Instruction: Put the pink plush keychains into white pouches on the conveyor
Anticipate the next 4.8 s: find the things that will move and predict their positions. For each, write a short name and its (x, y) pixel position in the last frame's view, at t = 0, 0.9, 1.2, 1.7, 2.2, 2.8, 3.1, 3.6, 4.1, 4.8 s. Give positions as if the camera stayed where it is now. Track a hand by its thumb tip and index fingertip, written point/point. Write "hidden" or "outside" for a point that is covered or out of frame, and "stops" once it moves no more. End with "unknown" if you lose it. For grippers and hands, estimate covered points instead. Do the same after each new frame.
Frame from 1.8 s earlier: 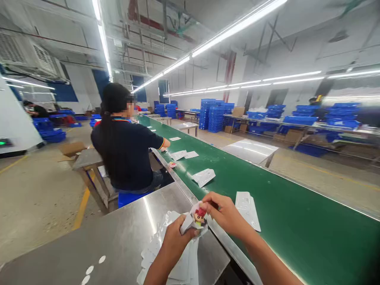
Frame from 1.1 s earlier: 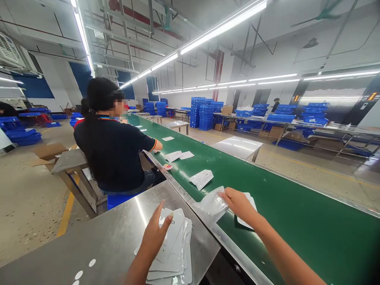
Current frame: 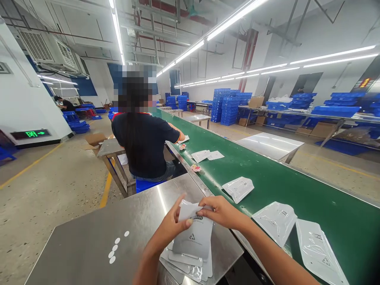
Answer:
pink plush keychain: (197, 169) (199, 177) (208, 204) hidden hidden hidden hidden hidden hidden hidden
white pouch: (194, 230) (190, 215) (206, 222) (216, 230) (282, 207) stops
pink plush keychain: (182, 147) (182, 147) (182, 147) (182, 147) (182, 147) (182, 147) (182, 147) (182, 147) (201, 168) (206, 189)
white pouch: (216, 155) (216, 155) (216, 155) (216, 155) (216, 155) (255, 164) (221, 210) (194, 207) (188, 199) (202, 205)
left hand: (194, 221)/(187, 196) (198, 215)/(200, 214) (214, 227)/(210, 217) (228, 238)/(227, 230) (200, 209)/(197, 197) (199, 207)/(197, 198) (211, 218)/(208, 194) (188, 202)/(191, 201) (193, 206)/(193, 212) (212, 216)/(207, 211)
right hand: (199, 213)/(199, 214) (207, 172)/(202, 169) (218, 195)/(217, 192) (223, 242)/(226, 247) (248, 181)/(249, 179) (245, 169)/(246, 170) (229, 202)/(227, 206) (197, 193)/(192, 194) (200, 162)/(201, 166) (205, 195)/(205, 198)

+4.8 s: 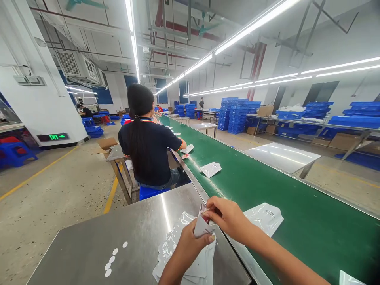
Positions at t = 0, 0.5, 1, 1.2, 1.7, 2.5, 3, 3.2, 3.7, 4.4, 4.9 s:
white pouch: (203, 226) (210, 248) (236, 210) (249, 212) (249, 212) (249, 212) (249, 212) (249, 212) (249, 212) (249, 212) hidden
pink plush keychain: (185, 157) (185, 157) (185, 157) (185, 157) (185, 157) (196, 169) (191, 204) (204, 220) (227, 260) hidden hidden
white pouch: hidden hidden (192, 238) (192, 238) (198, 239) (183, 226) (195, 229) (206, 245) (218, 260) (231, 228) (250, 220)
left hand: (215, 235)/(211, 228) (225, 249)/(226, 235) (196, 240)/(190, 221) (190, 233)/(191, 220) (193, 232)/(188, 208) (189, 229)/(187, 230) (204, 232)/(201, 230) (215, 245)/(212, 239) (224, 263)/(218, 249) (195, 226)/(188, 213) (179, 223)/(180, 220)
right hand: (208, 211)/(208, 213) (217, 248)/(213, 248) (246, 195)/(250, 201) (249, 190)/(251, 189) (203, 221)/(200, 219) (197, 167)/(198, 168) (200, 196)/(204, 200) (215, 207)/(219, 213) (228, 229)/(233, 235) (235, 203)/(241, 213) (219, 199)/(217, 195)

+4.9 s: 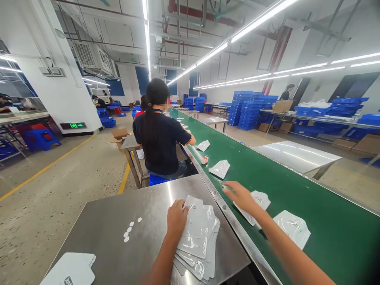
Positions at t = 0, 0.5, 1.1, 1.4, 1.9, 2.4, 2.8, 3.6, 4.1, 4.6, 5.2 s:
pink plush keychain: (205, 160) (205, 160) (202, 162) (199, 171) (211, 197) (235, 220) hidden hidden hidden hidden hidden
white pouch: (193, 223) (193, 211) (192, 203) (197, 207) (209, 221) (216, 228) (235, 233) (305, 239) stops
pink plush keychain: hidden hidden hidden (206, 150) (206, 150) (206, 150) (206, 150) (206, 150) (206, 150) (207, 156) (229, 180)
white pouch: hidden hidden hidden hidden hidden hidden (197, 226) (196, 223) (197, 217) (187, 202) (211, 214)
left hand: (187, 207)/(187, 205) (190, 204)/(192, 206) (196, 210)/(196, 209) (202, 211)/(199, 210) (215, 224)/(212, 216) (221, 230)/(216, 221) (243, 248)/(240, 227) (190, 205)/(192, 202) (192, 204)/(193, 201) (191, 207)/(190, 212) (216, 222)/(213, 219)
right hand: (226, 189)/(224, 185) (192, 177)/(192, 179) (199, 166)/(202, 164) (198, 184)/(202, 181) (214, 190)/(218, 188) (218, 211)/(218, 208) (233, 243)/(229, 242) (237, 203)/(235, 197) (193, 192)/(194, 192) (207, 159)/(210, 159) (215, 201)/(214, 201)

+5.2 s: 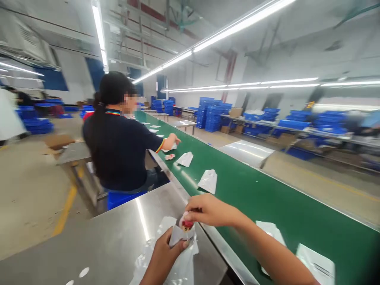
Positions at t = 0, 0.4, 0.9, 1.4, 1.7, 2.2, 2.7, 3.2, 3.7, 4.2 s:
white pouch: (181, 236) (196, 250) (245, 219) (257, 232) (257, 232) hidden hidden hidden hidden hidden
pink plush keychain: (170, 157) (170, 157) (170, 157) (170, 157) (170, 157) (180, 170) (163, 185) hidden hidden hidden
white pouch: hidden (191, 271) (191, 271) (178, 249) (159, 245) (154, 220) (153, 229) (144, 274) (235, 263) (281, 257)
left hand: (189, 239)/(186, 236) (199, 255)/(195, 236) (171, 237)/(169, 225) (181, 241)/(174, 213) (172, 232)/(172, 231) (156, 224)/(163, 220) (169, 230)/(172, 228) (187, 252)/(186, 232) (174, 241)/(175, 221) (161, 235)/(157, 228)
right hand: (186, 218)/(184, 217) (194, 263)/(196, 254) (249, 202)/(252, 201) (184, 230)/(185, 231) (178, 225)/(175, 224) (179, 166)/(181, 168) (171, 176)/(172, 181) (184, 225)/(187, 229) unknown

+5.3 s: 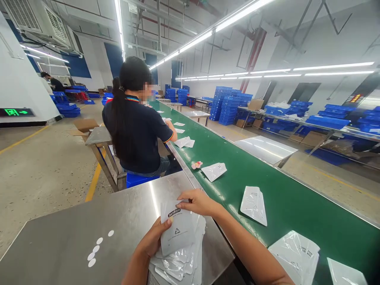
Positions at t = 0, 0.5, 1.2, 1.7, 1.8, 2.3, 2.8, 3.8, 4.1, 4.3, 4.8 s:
pink plush keychain: (197, 165) (200, 170) (204, 217) hidden hidden hidden hidden hidden hidden hidden hidden
white pouch: (177, 226) (180, 217) (190, 225) (212, 240) (217, 238) outside outside outside outside outside hidden
left hand: (173, 217)/(178, 211) (183, 216)/(182, 216) (200, 230)/(196, 224) (214, 247)/(216, 248) (223, 254)/(222, 239) (176, 217)/(172, 208) (177, 215)/(174, 205) (179, 265)/(190, 243) (178, 263)/(188, 239) (179, 262)/(186, 236) (180, 265)/(181, 234)
right hand: (178, 208)/(177, 208) (200, 163)/(202, 164) (198, 214)/(200, 213) (214, 266)/(218, 260) (225, 249)/(225, 257) (287, 207)/(290, 206) (194, 214)/(192, 202) (200, 203)/(196, 204) (201, 200)/(199, 207) (205, 198)/(200, 201) (219, 181)/(224, 173)

